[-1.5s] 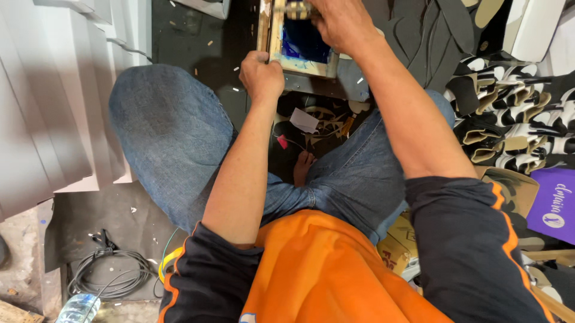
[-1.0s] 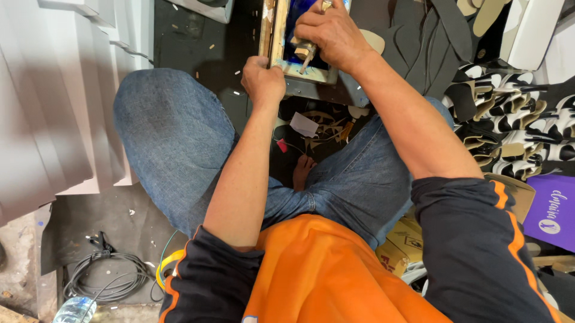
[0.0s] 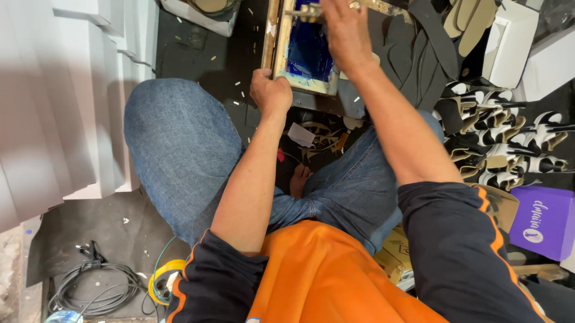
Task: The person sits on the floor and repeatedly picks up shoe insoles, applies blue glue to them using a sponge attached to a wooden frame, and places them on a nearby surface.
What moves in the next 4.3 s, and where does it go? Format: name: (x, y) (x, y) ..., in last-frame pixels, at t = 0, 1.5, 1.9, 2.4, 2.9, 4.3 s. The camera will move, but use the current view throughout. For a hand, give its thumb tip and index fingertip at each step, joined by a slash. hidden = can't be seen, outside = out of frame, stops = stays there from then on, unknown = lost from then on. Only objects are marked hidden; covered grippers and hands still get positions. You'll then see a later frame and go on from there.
wooden screen frame with blue ink: (307, 45) (314, 25) (310, 40) (316, 27) (321, 21) (335, 14)
small wooden squeegee: (311, 13) (330, 14) stops
tan and black insole: (372, 59) (382, 34) outside outside stops
tan and black insole: hidden hidden hidden (376, 71) (373, 68) (344, 70)
left hand: (278, 78)/(272, 72) (277, 65)/(269, 59) (278, 67)/(269, 61) (280, 67)/(271, 60) (280, 64)/(269, 55) (295, 41)/(287, 42)
right hand: (339, 21)/(320, 2) (405, 60)/(408, 58) outside (405, 66)/(412, 55) (367, 90)/(390, 69) (357, 66)/(354, 58)

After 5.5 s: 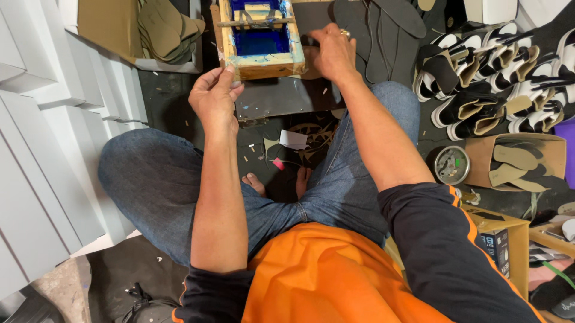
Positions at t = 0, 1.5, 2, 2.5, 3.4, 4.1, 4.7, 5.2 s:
wooden screen frame with blue ink: (261, 29) (259, 44) (261, 45) (259, 44) (258, 33) (255, 50) (257, 41) (256, 36)
small wooden squeegee: (257, 16) (256, 70) (274, 66) (249, 45) (259, 32) stops
tan and black insole: (307, 63) (314, 60) (314, 60) (314, 60) (324, 50) (183, 9) (162, 26) (162, 26)
tan and black insole: (400, 13) (400, 13) (400, 13) (400, 13) (400, 13) (400, 13) (400, 13) outside
left hand: (230, 65)/(224, 69) (243, 97)/(238, 96) (243, 97)/(237, 96) (240, 96)/(234, 92) (231, 80)/(229, 78) (236, 90)/(231, 87) (237, 88)/(230, 85) (234, 87)/(226, 83)
right hand: (309, 48)/(310, 31) (261, 58)/(250, 70) (274, 58)/(275, 69) (276, 47)/(258, 25) (353, 58)/(352, 61) (214, 14)/(218, 7) (362, 40)/(370, 23) (388, 16)/outside

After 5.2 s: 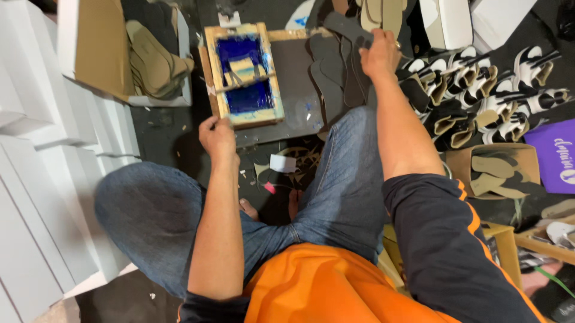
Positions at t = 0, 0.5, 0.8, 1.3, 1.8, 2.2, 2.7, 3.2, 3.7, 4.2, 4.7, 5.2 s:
wooden screen frame with blue ink: (243, 75) (246, 79) (246, 79) (250, 76) (249, 77) (249, 77) (249, 80) stops
small wooden squeegee: (243, 75) (243, 75) (243, 75) (243, 75) (243, 75) (243, 75) (243, 75) (243, 75) (247, 89) (242, 81) (246, 104) (242, 106)
tan and black insole: (354, 32) (364, 25) (320, 87) (295, 103) (294, 101) (294, 102) (292, 107) (297, 101) stops
left hand: (226, 121)/(218, 118) (224, 122)/(218, 119) (223, 114)/(217, 114) (221, 105)/(217, 109) (221, 105)/(215, 110) (223, 105)/(216, 110) (223, 106)/(216, 110) (224, 110)/(218, 115) (232, 130)/(229, 129) stops
right hand: (359, 53)/(369, 36) (379, 45)/(375, 40) (337, 72)/(331, 69) (290, 83)/(283, 78) (291, 82)/(281, 76) (282, 103)/(283, 77) (279, 114)/(283, 81) (295, 94)/(291, 69) (262, 93)/(254, 77) (262, 82)/(248, 71) (261, 96)/(247, 100) (246, 95)/(248, 107)

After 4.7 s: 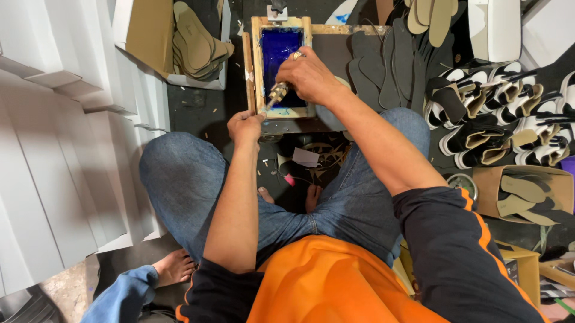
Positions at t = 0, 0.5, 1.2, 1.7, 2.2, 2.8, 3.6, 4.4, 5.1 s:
wooden screen frame with blue ink: (282, 68) (282, 68) (283, 69) (284, 70) (287, 66) (284, 56) (282, 67) stops
small wooden squeegee: (283, 84) (280, 86) (295, 80) (280, 64) (292, 59) stops
tan and black insole: (341, 83) (341, 83) (341, 83) (341, 83) (331, 85) (332, 86) (308, 48) (195, 32) (195, 32)
left hand: (264, 115)/(255, 113) (264, 114)/(256, 114) (264, 113)/(254, 111) (260, 115)/(255, 113) (262, 109)/(253, 106) (258, 95)/(252, 97) (258, 105)/(251, 104) stops
right hand: (294, 81)/(280, 84) (280, 79)/(281, 90) (297, 76)/(299, 80) (289, 67)/(284, 54) (322, 75)/(327, 53) (334, 85)/(337, 80) (332, 62)/(333, 52) (337, 58)/(337, 46) (394, 68)/(407, 57)

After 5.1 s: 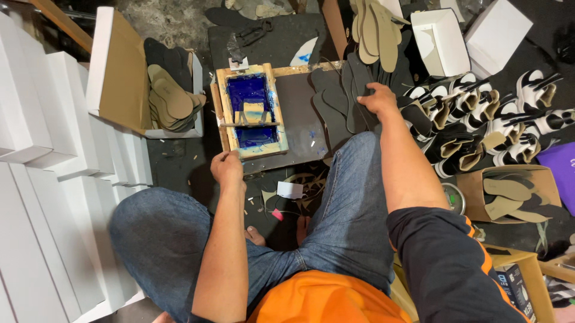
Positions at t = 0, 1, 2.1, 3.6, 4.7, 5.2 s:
wooden screen frame with blue ink: (252, 111) (252, 98) (251, 101) (255, 112) stops
small wooden squeegee: (252, 117) (252, 117) (252, 117) (258, 125) (253, 104) (253, 104)
tan and black insole: (361, 83) (299, 117) (297, 124) hidden (297, 124) (314, 107)
left hand: (239, 152)/(230, 151) (233, 132)/(224, 134) (234, 137)/(224, 138) (244, 155)/(233, 153) (237, 146)/(231, 146) (235, 146)/(228, 147)
right hand: (358, 97)/(369, 86) (308, 103)/(301, 101) (299, 98)/(295, 94) (263, 121)/(267, 127) (299, 123)/(299, 103) (335, 115)/(332, 110)

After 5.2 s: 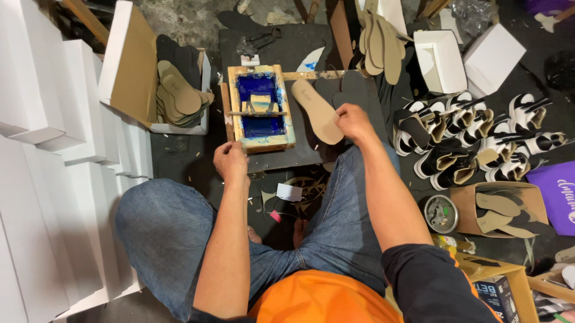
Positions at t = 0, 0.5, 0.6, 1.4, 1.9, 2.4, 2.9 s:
tan and black insole: (317, 111) (248, 95) (218, 85) (181, 96) stops
tan and black insole: hidden hidden (340, 110) (348, 112) (361, 67) (312, 114) (308, 121)
left hand: (240, 142)/(232, 143) (239, 145)/(233, 145) (238, 145)/(232, 145) (238, 148)/(232, 147) (239, 133)/(238, 133) (239, 129)/(233, 130) (239, 129)/(233, 131)
right hand: (338, 120)/(335, 115) (268, 102)/(266, 95) (240, 92)/(241, 85) (342, 123)/(348, 101) (369, 80)/(372, 84) (307, 125)/(308, 123) (299, 133)/(303, 133)

